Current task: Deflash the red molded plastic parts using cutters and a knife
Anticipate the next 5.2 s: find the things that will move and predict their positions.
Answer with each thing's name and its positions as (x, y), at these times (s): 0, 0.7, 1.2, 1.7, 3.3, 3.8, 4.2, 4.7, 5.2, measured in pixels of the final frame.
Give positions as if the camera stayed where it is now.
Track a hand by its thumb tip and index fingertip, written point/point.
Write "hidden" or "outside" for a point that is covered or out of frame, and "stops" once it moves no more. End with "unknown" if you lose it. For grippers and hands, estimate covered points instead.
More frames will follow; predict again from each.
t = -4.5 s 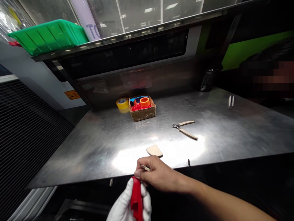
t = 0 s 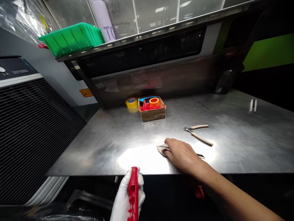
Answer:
red molded plastic part: (133, 194) (137, 201) (138, 205) (138, 208) hidden hidden hidden (132, 206) (132, 208)
slim metal utility knife: (183, 152) (171, 172) (169, 176) (171, 180) (147, 187) (150, 184) (155, 174) (174, 145) (187, 152)
right hand: (166, 148)/(169, 148) (158, 190)/(156, 190) (152, 193)/(152, 193) (150, 193)/(150, 192) (151, 190)/(150, 194) (149, 192)/(152, 195) (152, 180)/(154, 183) (169, 143)/(172, 147) (175, 138)/(176, 140)

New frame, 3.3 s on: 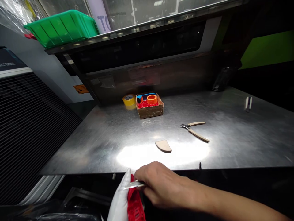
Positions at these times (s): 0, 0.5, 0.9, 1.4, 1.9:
slim metal utility knife: (143, 184) (147, 182) (152, 172) (171, 142) (184, 149)
right hand: (147, 187)/(147, 192) (146, 189)/(149, 193) (149, 177)/(151, 180) (166, 140)/(169, 144) (173, 135)/(173, 137)

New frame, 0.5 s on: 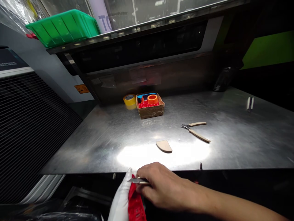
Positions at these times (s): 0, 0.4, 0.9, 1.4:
slim metal utility knife: (147, 182) (152, 172) (172, 143) (185, 149)
right hand: (146, 189)/(150, 193) (150, 177)/(151, 180) (167, 140)/(170, 145) (173, 135)/(174, 137)

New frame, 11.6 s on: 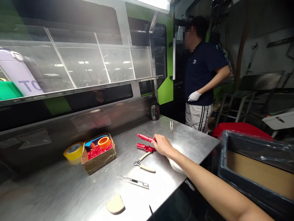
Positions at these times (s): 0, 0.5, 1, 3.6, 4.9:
beige-handled cutters: (143, 163) (143, 163) (143, 163) hidden outside
red molded plastic part: (148, 139) (133, 177) outside outside hidden
right hand: (150, 144)/(151, 141) (138, 200)/(131, 182) (141, 171)/(142, 168) outside (109, 220)/(110, 219)

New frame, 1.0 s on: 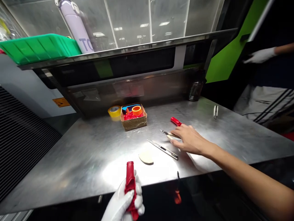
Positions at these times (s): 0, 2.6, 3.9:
beige-handled cutters: (170, 136) hidden (132, 162)
red molded plastic part: (131, 189) (125, 184) hidden
left hand: (130, 188)/(134, 175) (128, 183)/(128, 173) unknown
right hand: (172, 141)/(172, 139) (143, 195)/(142, 196) (144, 163)/(144, 162)

